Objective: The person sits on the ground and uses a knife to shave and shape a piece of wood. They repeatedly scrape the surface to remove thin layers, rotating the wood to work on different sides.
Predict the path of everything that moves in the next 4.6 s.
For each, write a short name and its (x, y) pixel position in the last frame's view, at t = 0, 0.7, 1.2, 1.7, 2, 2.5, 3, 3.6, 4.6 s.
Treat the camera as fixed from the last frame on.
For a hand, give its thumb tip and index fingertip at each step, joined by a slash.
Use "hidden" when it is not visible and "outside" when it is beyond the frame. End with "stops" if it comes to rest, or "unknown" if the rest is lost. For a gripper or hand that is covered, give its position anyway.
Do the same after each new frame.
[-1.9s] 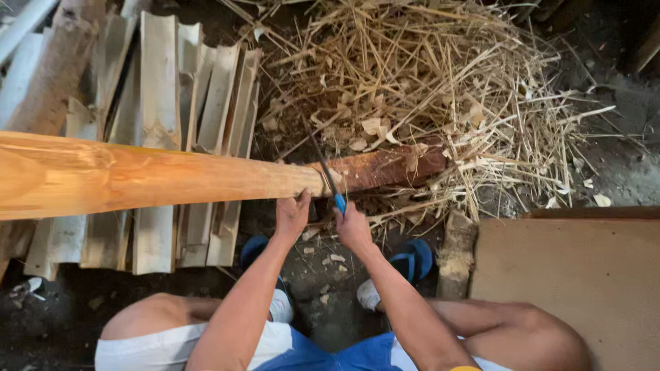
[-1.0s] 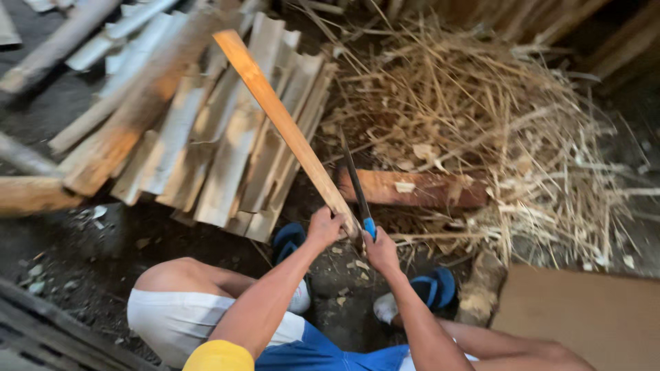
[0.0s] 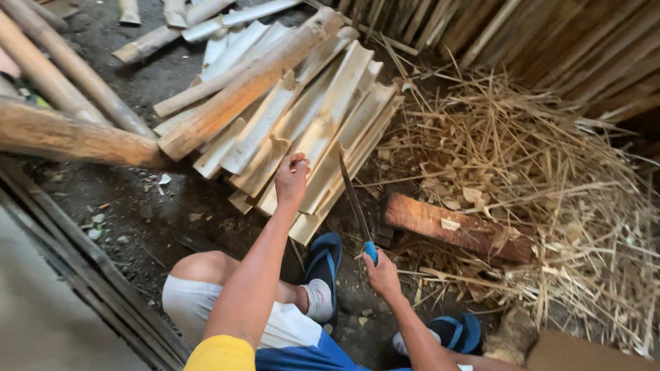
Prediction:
blue-handled knife: (357, 209) (369, 201) (408, 203) (435, 206) (447, 206) (468, 173) (490, 170) (605, 199) (446, 203)
wide split bamboo slat: (325, 118) (325, 118) (371, 139) (442, 127) (429, 123) (480, 136) (474, 130) (464, 122) (456, 120)
left hand: (303, 163)/(303, 157) (306, 189)/(302, 159) (359, 161)/(374, 152) (450, 127)/(445, 111) (434, 132)/(404, 98) (494, 134)/(497, 92) (494, 122)/(497, 96) (512, 121)/(476, 65) (505, 128)/(464, 70)
right hand: (365, 254)/(370, 257) (372, 250)/(376, 258) (398, 249)/(399, 259) (415, 259)/(416, 264) (425, 266)/(436, 260) (442, 252)/(457, 248) (460, 268)/(471, 258) (453, 238)/(454, 236) (443, 228)/(456, 226)

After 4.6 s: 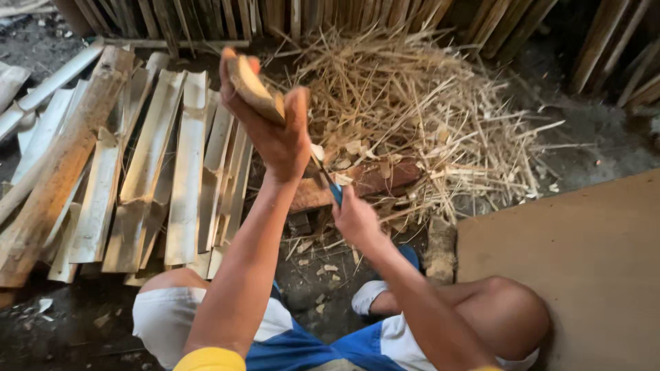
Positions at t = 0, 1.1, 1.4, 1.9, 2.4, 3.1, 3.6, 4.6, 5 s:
blue-handled knife: (324, 173) (292, 138) (318, 187) (316, 169) (302, 130) (292, 156) (300, 162) (331, 201) (304, 137)
wide split bamboo slat: (268, 105) (255, 121) (255, 110) (263, 135) (262, 135) (247, 130) (243, 130) (241, 127) (265, 125)
left hand: (299, 94)/(231, 62) (279, 113)/(217, 82) (277, 112)/(219, 76) (259, 126)/(214, 74) (273, 139)/(224, 87) (262, 125)/(204, 79) (246, 125)/(202, 88) (232, 115)/(228, 102) (259, 109)/(262, 115)
right hand: (333, 195)/(342, 187) (321, 213)/(330, 199) (335, 229)/(345, 221) (335, 224)/(342, 215) (324, 216)/(333, 201) (315, 204)/(325, 195) (310, 206)/(315, 203) (343, 239)/(352, 229) (334, 225)/(330, 232)

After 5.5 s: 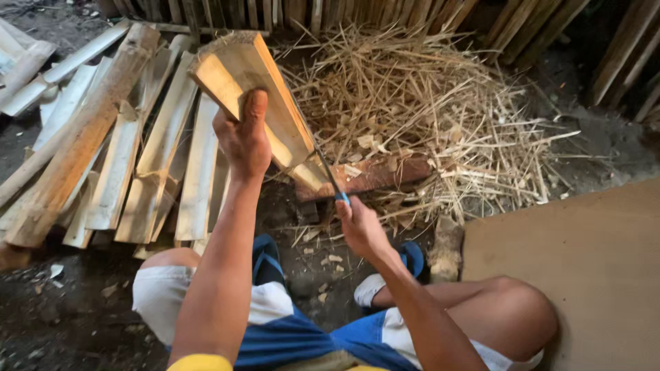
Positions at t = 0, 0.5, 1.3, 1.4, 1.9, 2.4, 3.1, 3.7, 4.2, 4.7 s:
blue-handled knife: (325, 167) (334, 184) (314, 146) (302, 131) (318, 176) (333, 202) (347, 158) (325, 154) (328, 181) (333, 184)
wide split bamboo slat: (266, 111) (265, 117) (269, 117) (266, 114) (264, 127) (260, 116) (234, 132) (206, 146) (224, 156) (239, 149)
left hand: (259, 95)/(263, 96) (258, 100)/(262, 107) (299, 109)/(230, 87) (296, 107)/(227, 89) (291, 117)/(218, 99) (286, 148)/(248, 122) (308, 168)/(294, 146) (305, 171)/(291, 151) (311, 173)/(299, 154) (321, 173)/(303, 154)
right hand: (341, 202)/(346, 213) (348, 216)/(351, 222) (337, 216)/(332, 228) (331, 225)/(327, 229) (335, 220)/(336, 234) (345, 233)/(342, 247) (355, 201)/(360, 195) (338, 190)/(347, 189) (339, 208)/(348, 207) (340, 204)/(347, 201)

